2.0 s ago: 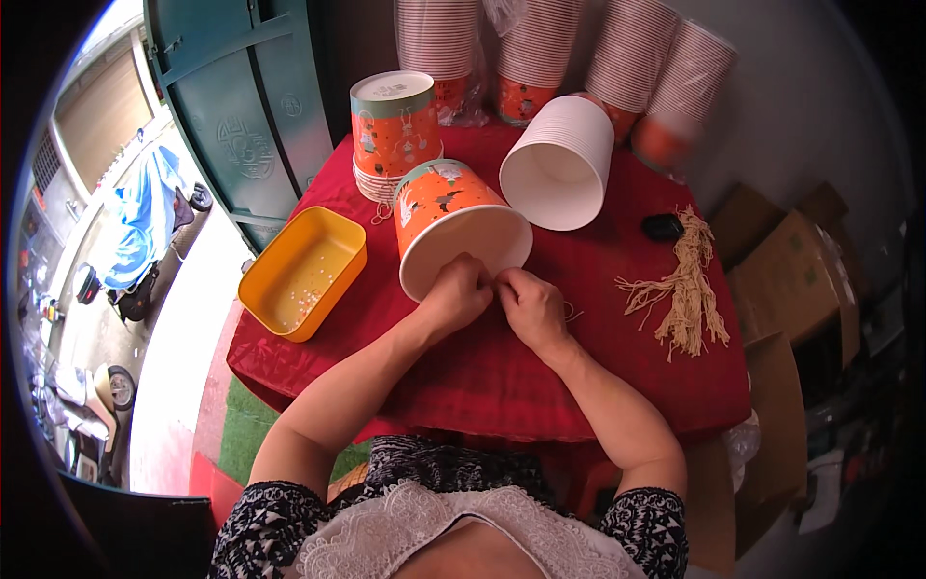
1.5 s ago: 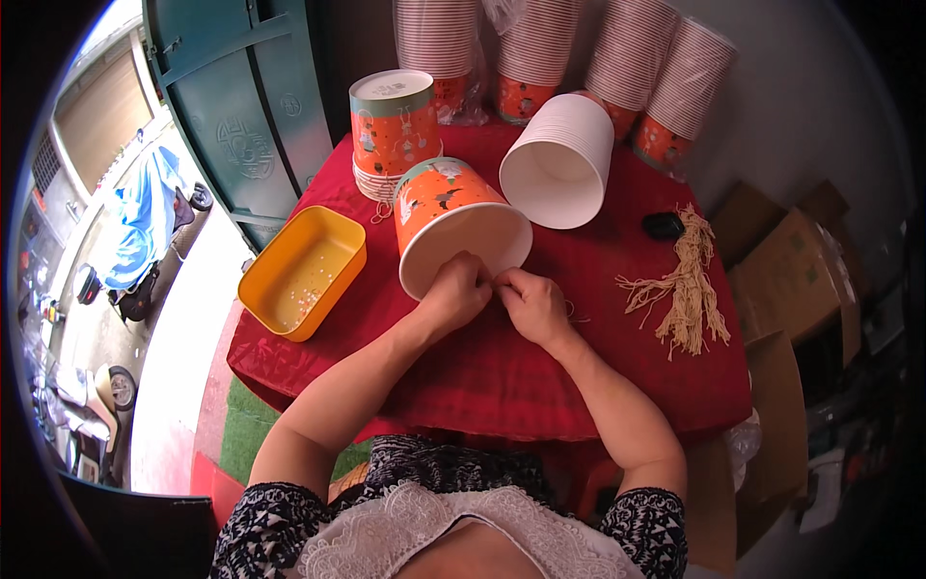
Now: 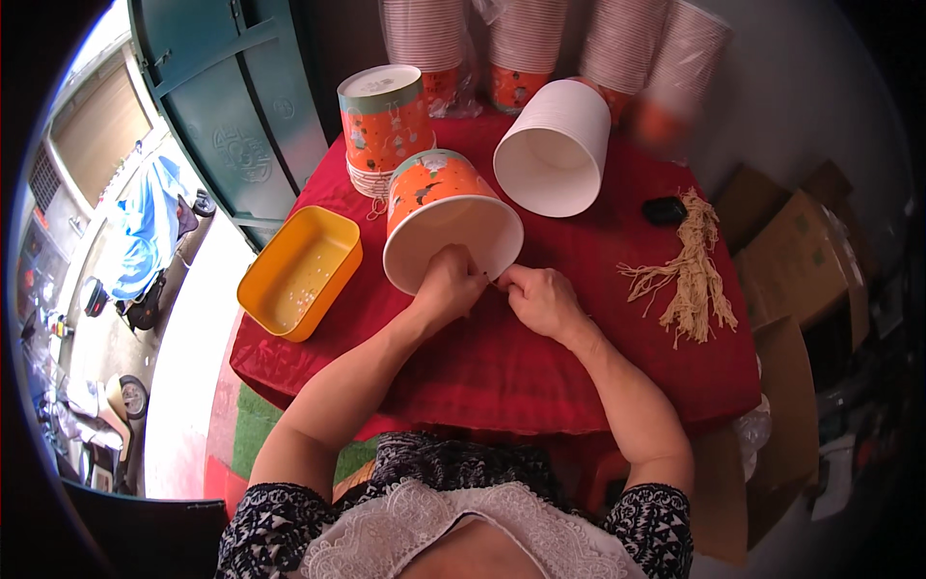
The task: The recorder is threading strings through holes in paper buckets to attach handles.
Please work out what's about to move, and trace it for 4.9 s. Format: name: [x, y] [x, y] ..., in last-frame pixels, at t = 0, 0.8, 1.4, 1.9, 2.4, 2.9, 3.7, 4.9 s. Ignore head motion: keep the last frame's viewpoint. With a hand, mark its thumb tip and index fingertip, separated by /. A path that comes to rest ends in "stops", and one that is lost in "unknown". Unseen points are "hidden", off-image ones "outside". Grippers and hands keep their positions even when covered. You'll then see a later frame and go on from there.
orange paper bucket: [450, 220] [459, 219] [478, 271] [456, 279] [456, 238] [457, 243] [455, 262] [416, 283]
tan handle string: [495, 284] [527, 308] [546, 312] [547, 307] [596, 256] [574, 283] [536, 334] [477, 271]
left hand: [482, 274]/[475, 289] [491, 282]/[484, 276] [485, 374]/[520, 296] [477, 343]/[504, 228] [502, 273]/[502, 209] [559, 361]/[555, 373] [521, 353]/[534, 332] [417, 352]/[419, 343]
right hand: [514, 286]/[506, 282] [513, 252]/[515, 259] [538, 241]/[532, 234] [547, 234]/[536, 226] [645, 270]/[625, 273] [632, 294]/[613, 292] [551, 361]/[556, 357] [517, 358]/[526, 363]

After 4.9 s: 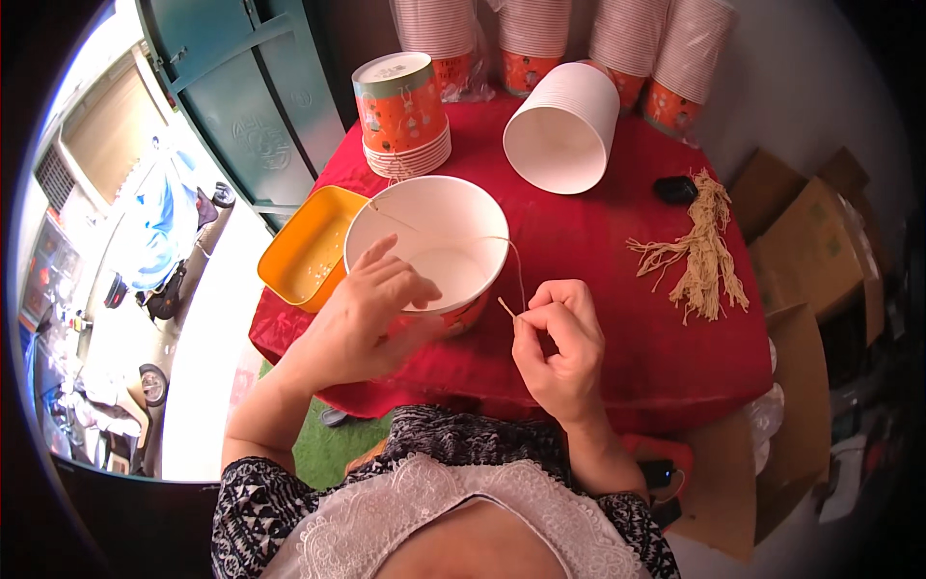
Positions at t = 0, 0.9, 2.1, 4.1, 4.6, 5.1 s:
orange paper bucket: [428, 253] [428, 255] [428, 253] [431, 252] [448, 180] [473, 190]
tan handle string: [485, 239] [480, 239] [489, 240] [485, 243] [457, 192] [486, 209]
left hand: [427, 314]/[428, 305] [433, 275]/[434, 270] [467, 271]/[473, 273] [474, 290]/[473, 287] [471, 280]/[464, 272] [489, 261]/[489, 253]
right hand: [524, 324]/[532, 327] [513, 311]/[520, 313] [497, 293]/[501, 291] [513, 298]/[511, 266] [508, 256]/[517, 261] [515, 242]/[519, 244]

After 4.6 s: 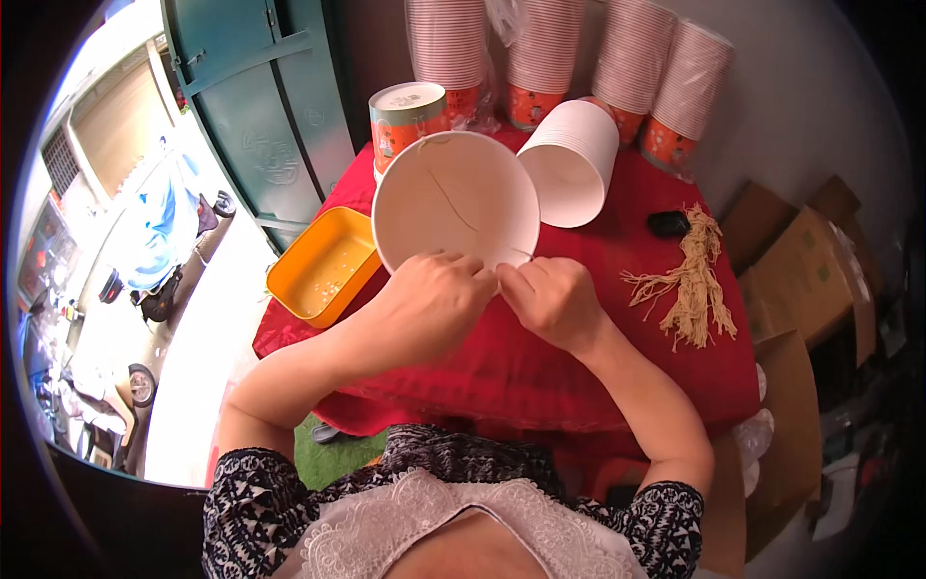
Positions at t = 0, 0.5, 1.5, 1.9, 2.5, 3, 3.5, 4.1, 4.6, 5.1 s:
orange paper bucket: [456, 210] [476, 219] [472, 228] [474, 226] [462, 233] [465, 235] [474, 232] stops
tan handle string: [466, 221] [489, 238] [485, 254] [510, 258] [513, 274] [510, 289] [490, 296] [468, 292] [481, 286] [479, 286]
left hand: [475, 304]/[469, 296] [489, 288]/[489, 281] [493, 292]/[502, 277] [492, 291]/[494, 285] [496, 283]/[494, 284] [506, 275]/[500, 284] [506, 297]/[499, 291] [505, 286]/[498, 284] stops
right hand: [510, 284]/[518, 288] [514, 271]/[518, 273] [525, 289]/[530, 282] [532, 256]/[533, 267] [524, 263]/[528, 273] [522, 269]/[523, 277] [536, 253]/[536, 256] [489, 325]/[490, 316] [521, 276]/[518, 270] [512, 280]/[514, 277]

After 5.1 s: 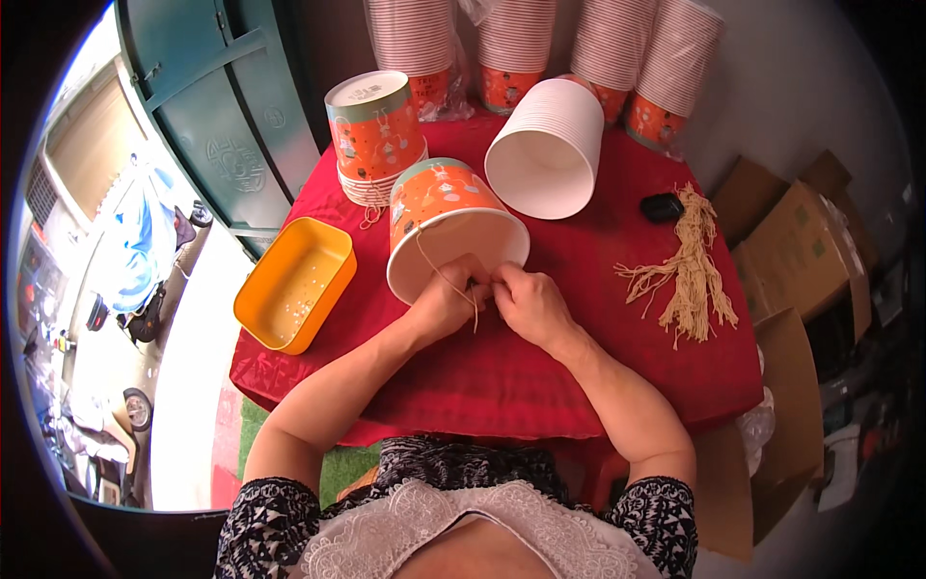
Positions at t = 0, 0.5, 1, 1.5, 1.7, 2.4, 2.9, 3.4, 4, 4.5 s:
tan handle string: [462, 291] [456, 272] [466, 272] [459, 265] [463, 272] [460, 268] [455, 274] [458, 274] [451, 274] [450, 281]
left hand: [484, 289]/[484, 285] [486, 280]/[482, 284] [489, 276]/[486, 280] [477, 270]/[483, 270] [486, 274]/[487, 273] [485, 274]/[484, 267] [488, 284]/[488, 263] [481, 268]/[485, 252] [473, 269]/[470, 259] [480, 272]/[481, 265]
right hand: [497, 282]/[498, 279] [501, 280]/[501, 283] [504, 274]/[504, 274] [505, 283]/[505, 281] [505, 280]/[506, 279] [504, 283]/[504, 280] [506, 270]/[507, 266] [502, 263]/[497, 255] [500, 266]/[491, 247] [499, 270]/[497, 264]

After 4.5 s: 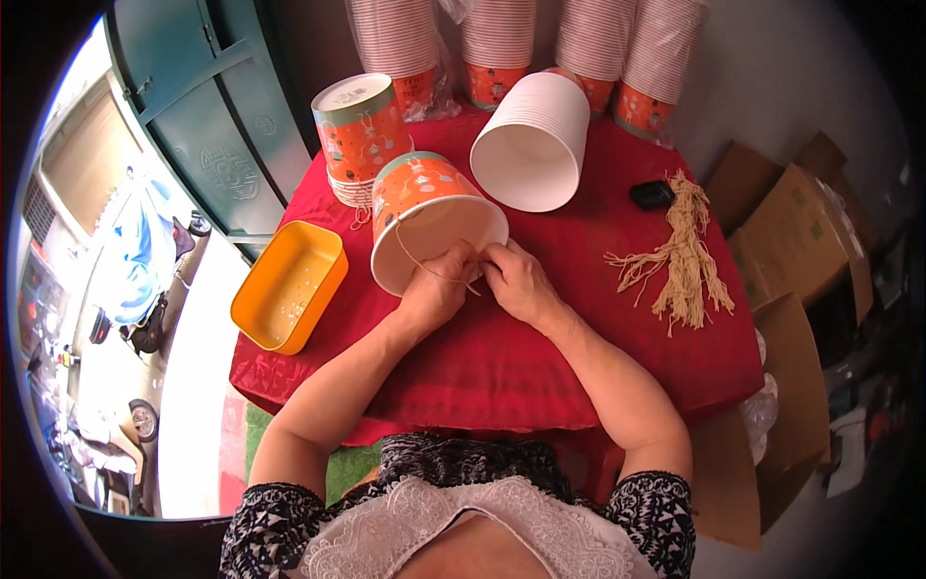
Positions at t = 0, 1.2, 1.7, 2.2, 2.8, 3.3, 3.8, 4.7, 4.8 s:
orange paper bucket: [435, 224] [416, 223] [429, 217] [439, 214] [441, 213] [434, 217] stops
tan handle string: [440, 276] [435, 251] [416, 257] [433, 246] stops
left hand: [469, 267]/[470, 260] [458, 252]/[464, 262] [470, 259]/[468, 270] [469, 282]/[470, 275] [470, 274]/[473, 267] [467, 270]/[467, 275] [463, 259]/[466, 273] [458, 277]/[458, 278] [459, 278]/[460, 278]
right hand: [488, 264]/[486, 258] [492, 281]/[480, 274] [495, 280]/[488, 278] [484, 274]/[488, 273] [476, 262]/[476, 250] [489, 264]/[488, 256] [478, 268]/[478, 263] stops

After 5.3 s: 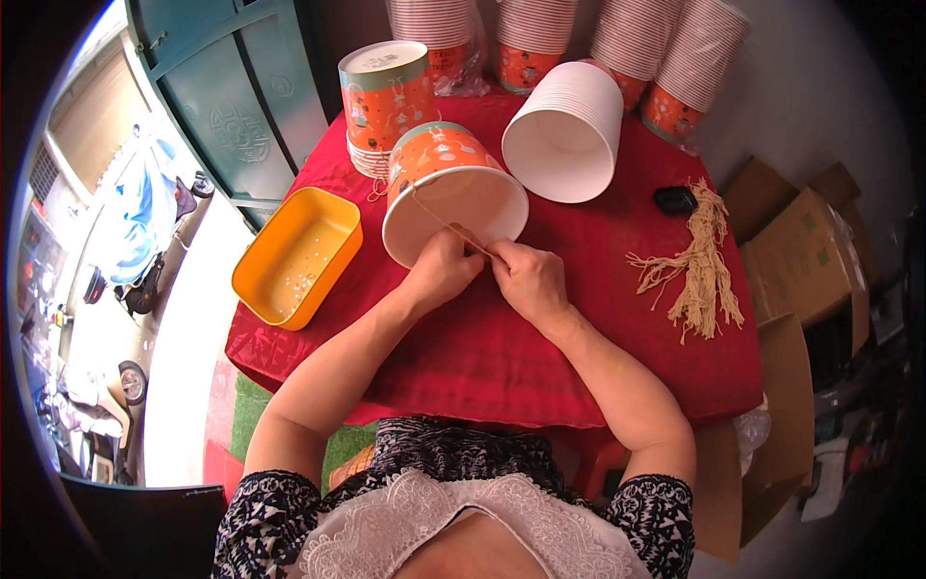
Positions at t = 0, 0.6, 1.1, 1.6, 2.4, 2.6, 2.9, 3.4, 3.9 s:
orange paper bucket: [453, 197] [452, 194] [454, 194] [450, 194] [448, 193] [455, 195] [465, 197] [467, 189] [401, 123]
tan handle string: [457, 229] [457, 226] [457, 228] [459, 230] [489, 257] [483, 263] [484, 256] [489, 284] [475, 245]
left hand: [476, 258]/[481, 253] [478, 257]/[482, 254] [481, 262]/[488, 255] [475, 255]/[477, 252] [452, 241]/[450, 245] [462, 249]/[461, 255] [481, 287]/[463, 284] [444, 188]/[406, 141] [351, 114]/[369, 114]
right hand: [496, 256]/[494, 251] [494, 255]/[493, 254] [493, 253]/[495, 255] [500, 264]/[507, 263] [509, 269]/[516, 273] [504, 257]/[519, 272] [517, 233]/[526, 260] [537, 235]/[540, 228] [509, 259]/[507, 240]

